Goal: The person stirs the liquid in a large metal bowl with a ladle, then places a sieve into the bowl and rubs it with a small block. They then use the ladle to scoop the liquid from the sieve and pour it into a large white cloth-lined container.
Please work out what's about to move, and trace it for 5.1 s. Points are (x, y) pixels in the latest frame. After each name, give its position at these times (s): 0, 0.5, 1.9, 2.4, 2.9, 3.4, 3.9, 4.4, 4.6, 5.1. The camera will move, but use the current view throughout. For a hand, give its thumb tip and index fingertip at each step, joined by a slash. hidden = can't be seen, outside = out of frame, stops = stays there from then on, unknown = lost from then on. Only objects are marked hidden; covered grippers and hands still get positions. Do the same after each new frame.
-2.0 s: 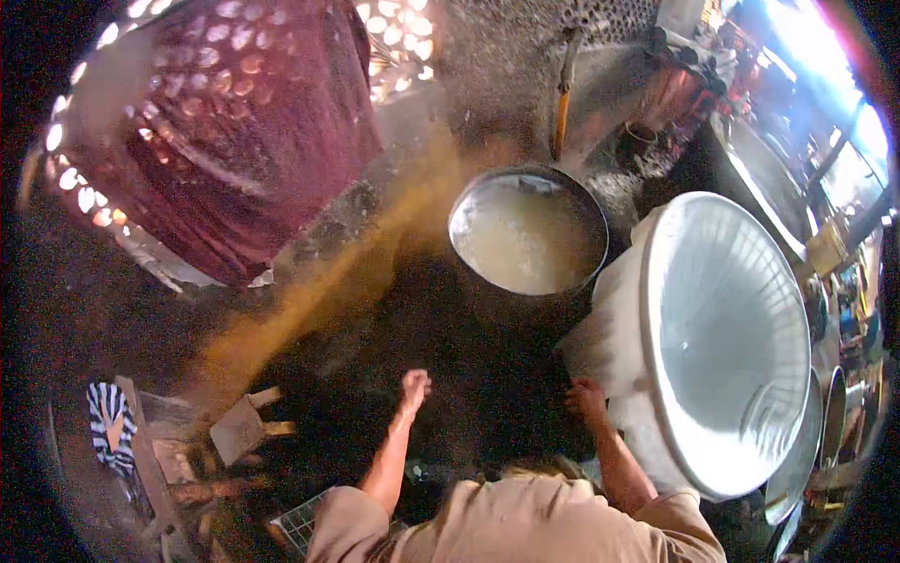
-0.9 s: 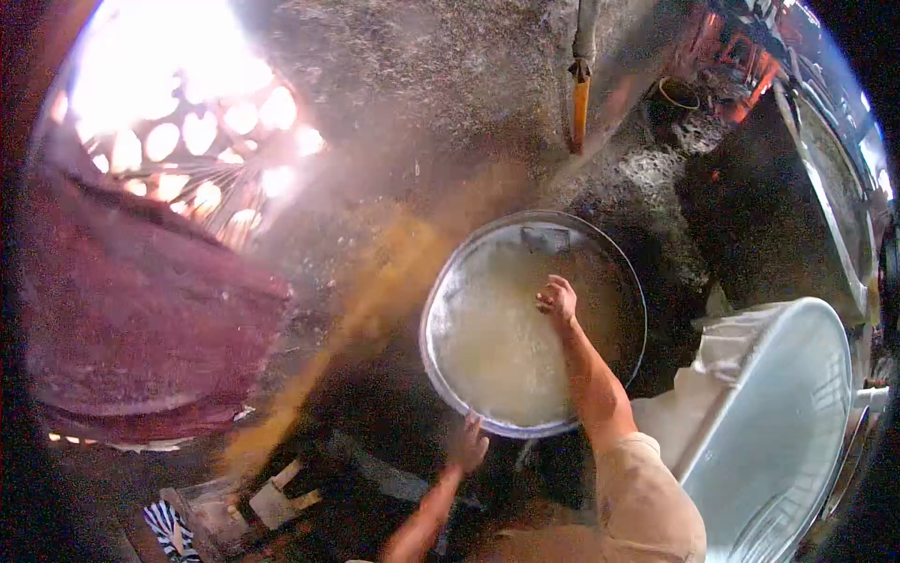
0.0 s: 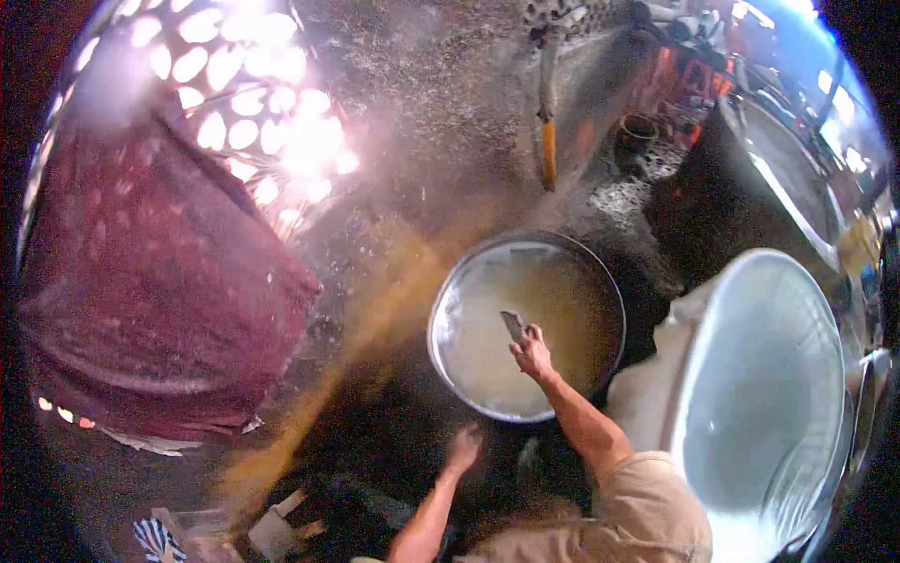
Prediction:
small flat gray scraper: (515, 327) (551, 528) hidden hidden hidden (831, 401) (833, 452) (787, 540) (778, 529) (784, 496)
left hand: (478, 433)/(474, 422) (534, 507)/(543, 485) (786, 526)/(782, 520) (790, 476)/(789, 466) (802, 468)/(796, 466) stops
right hand: (514, 341)/(522, 327) (567, 552)/(573, 543) unknown

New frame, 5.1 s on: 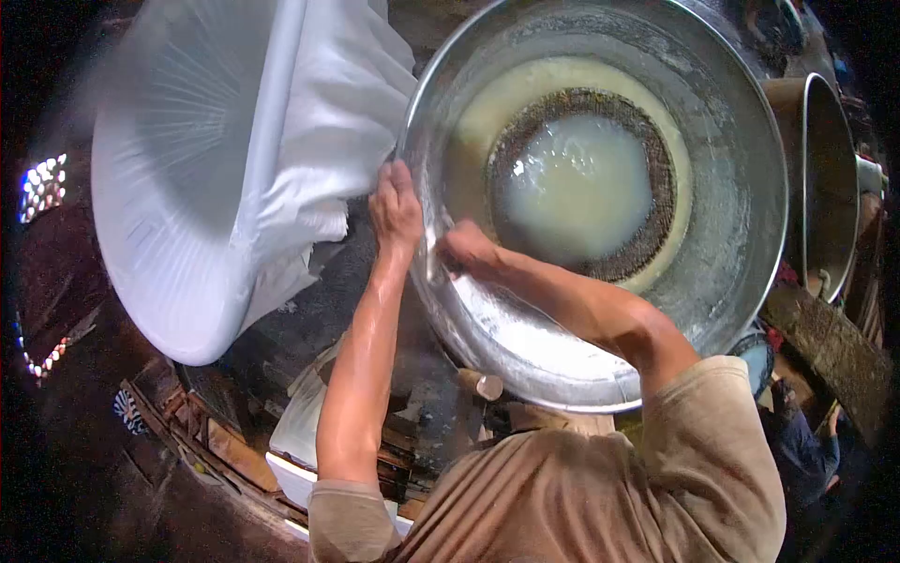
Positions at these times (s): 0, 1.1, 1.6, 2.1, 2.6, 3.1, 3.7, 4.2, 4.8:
small flat gray scraper: (444, 249) (716, 213) (664, 334) (648, 63) hidden hidden (678, 245) (598, 64) (570, 310)
left hand: (402, 161)/(398, 163) (408, 161)/(402, 169) (404, 164)/(400, 174) (403, 161)/(399, 175) (406, 160)/(399, 174) (407, 158)/(400, 171) (406, 160)/(396, 175) (407, 160)/(396, 177) (407, 163)/(380, 171)
right hand: (440, 246)/(441, 254) (729, 207)/(727, 208) (656, 343)/(659, 338) (650, 72)/(648, 67) (467, 169)/(467, 171) (605, 309)/(603, 298) (672, 251)/(672, 242) (599, 80)/(604, 74) (569, 314)/(566, 308)

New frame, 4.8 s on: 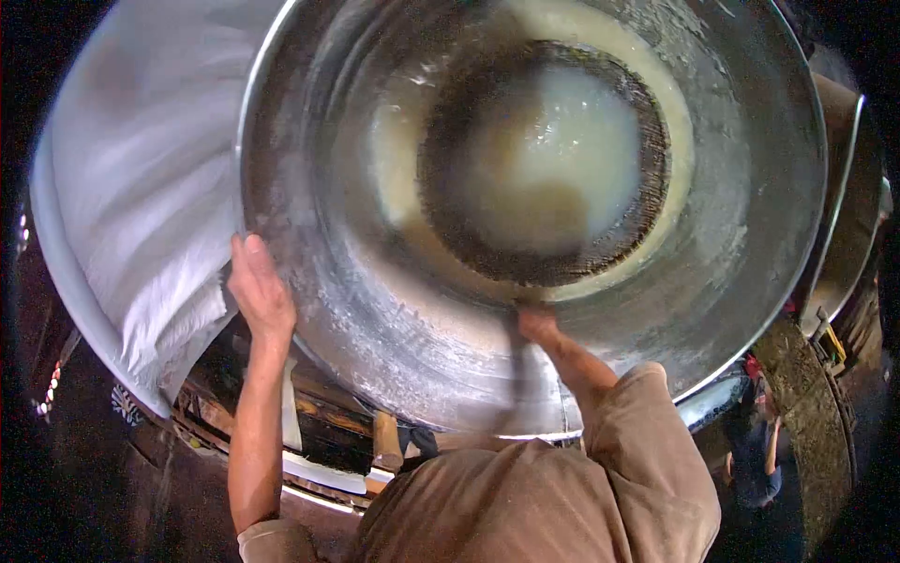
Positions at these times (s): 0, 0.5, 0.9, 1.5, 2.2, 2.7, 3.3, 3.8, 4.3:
small flat gray scraper: (526, 304) (385, 169) (426, 79) outside (413, 176) outside (446, 172) (520, 0) (703, 161)
left hand: (254, 236)/(243, 227) (255, 235)/(249, 235) (254, 235)/(257, 238) (254, 239)/(260, 243) (250, 244)/(255, 238) (255, 239)/(253, 235) (254, 240)/(255, 240) (255, 240)/(243, 236) (255, 239)/(250, 232)
right hand: (524, 310)/(523, 301) (371, 192)/(367, 179) (437, 82)/(443, 62) outside (417, 155)/(412, 153) outside (446, 170)/(452, 157) (484, 5)/(490, 12) (712, 163)/(708, 152)

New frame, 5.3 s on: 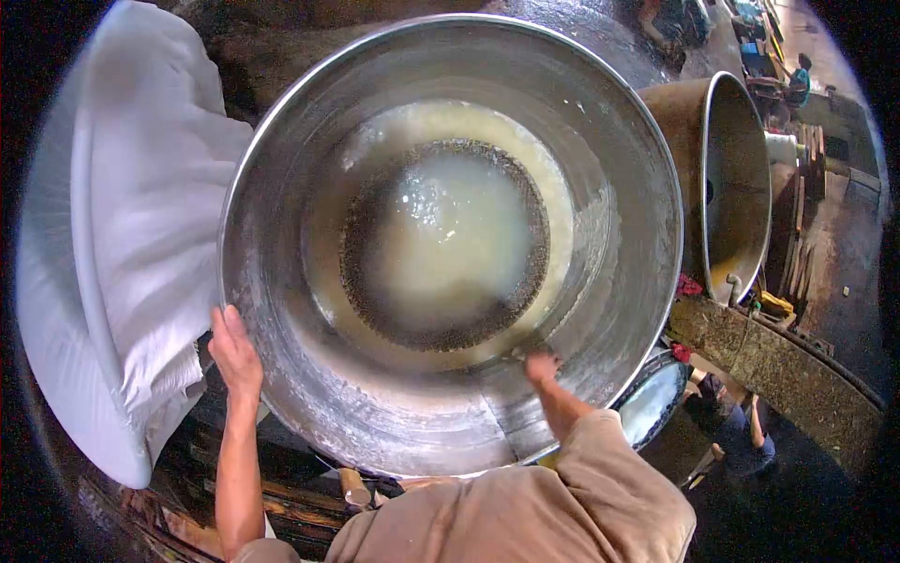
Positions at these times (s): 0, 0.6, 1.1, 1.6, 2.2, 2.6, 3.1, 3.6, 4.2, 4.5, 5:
small flat gray scraper: (532, 350) (586, 225) (574, 289) (578, 197) (471, 372) (494, 344) hidden (558, 335) (256, 560) (221, 539) (137, 508)
left hand: (228, 306)/(231, 313) (230, 305)/(230, 310) (229, 304)/(227, 305) (233, 302)/(230, 304) (231, 303)/(231, 310) (228, 307)/(230, 308) (247, 379)/(250, 360) (376, 504)/(378, 500) (324, 525)/(321, 521) (326, 504)/(326, 501) (202, 515)/(201, 509)
right hand: (533, 350)/(540, 332) (584, 235)/(585, 217) (569, 289)/(572, 280) (573, 211)/(571, 196) (463, 372)/(469, 360) (504, 345)/(500, 339) unknown

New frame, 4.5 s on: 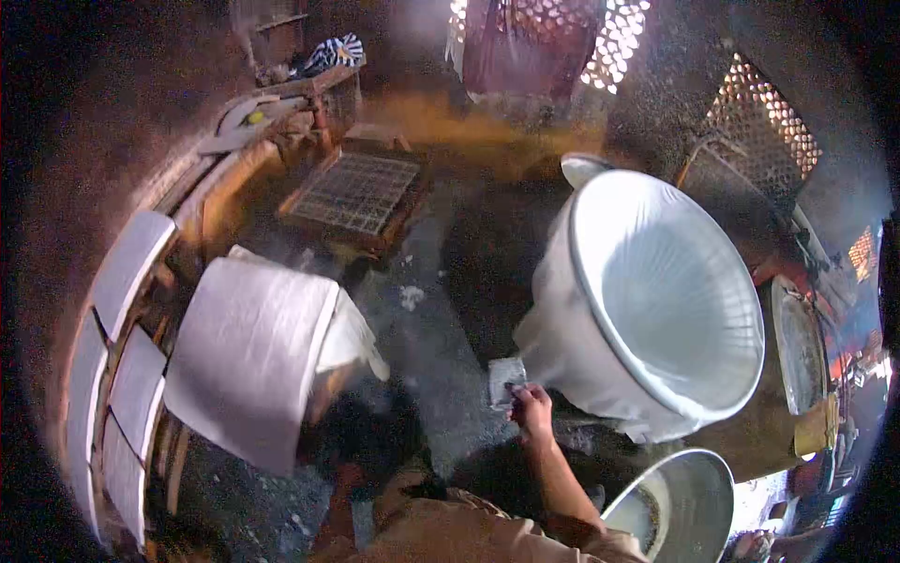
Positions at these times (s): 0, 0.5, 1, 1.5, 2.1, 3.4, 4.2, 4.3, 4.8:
small flat gray scraper: (506, 381) (508, 244) (545, 148) (567, 106) (620, 81) hidden hidden hidden hidden
left hand: (360, 456)/(361, 457) (403, 297)/(405, 298) (392, 254)/(392, 259) (445, 177)/(444, 180) (477, 152)/(479, 157) (581, 105)/(583, 110) (755, 248)/(778, 268) (654, 513)/(676, 549) outside
right hand: (518, 386)/(518, 386) (518, 246)/(514, 248) (552, 152)/(549, 153) (572, 108)/(571, 110) (622, 83)/(628, 81) (665, 105)/(672, 107) (709, 342)/(718, 365) (690, 419)/(696, 442) outside

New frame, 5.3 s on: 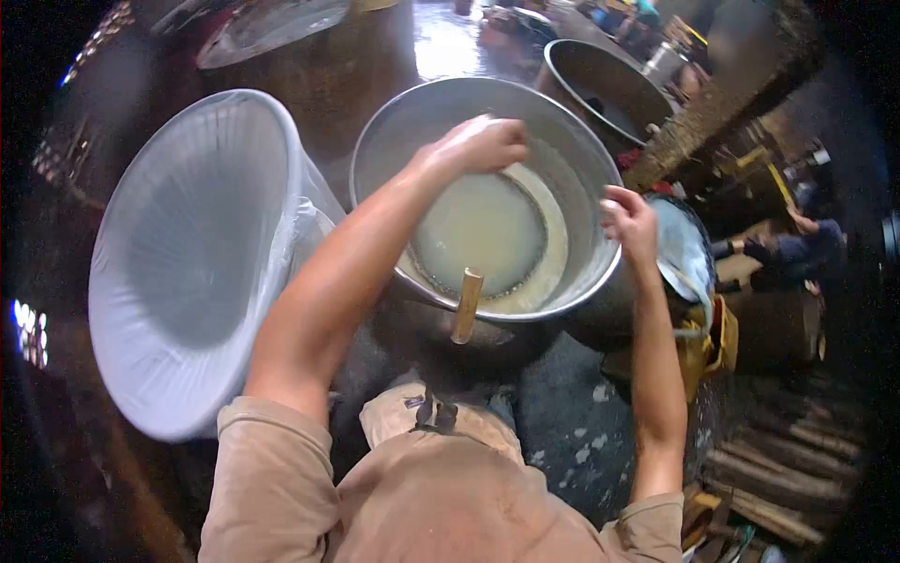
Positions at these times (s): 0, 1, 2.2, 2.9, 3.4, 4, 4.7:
metal ladle with wooden handle: (461, 327) (455, 358) (477, 244) (512, 222) (652, 209) (672, 187) (493, 193)
left hand: (525, 147)/(518, 139) (415, 450)/(415, 448) (417, 282)/(415, 299) (423, 292)/(403, 309) (421, 291)/(399, 296) (427, 292)/(404, 298) (428, 286)/(414, 296)
right hand: (609, 201)/(607, 188) (457, 321)/(447, 316) (521, 252)/(519, 241) (538, 264)/(541, 262) (644, 249)/(646, 250) (641, 206)/(641, 210) (532, 190)/(537, 181)

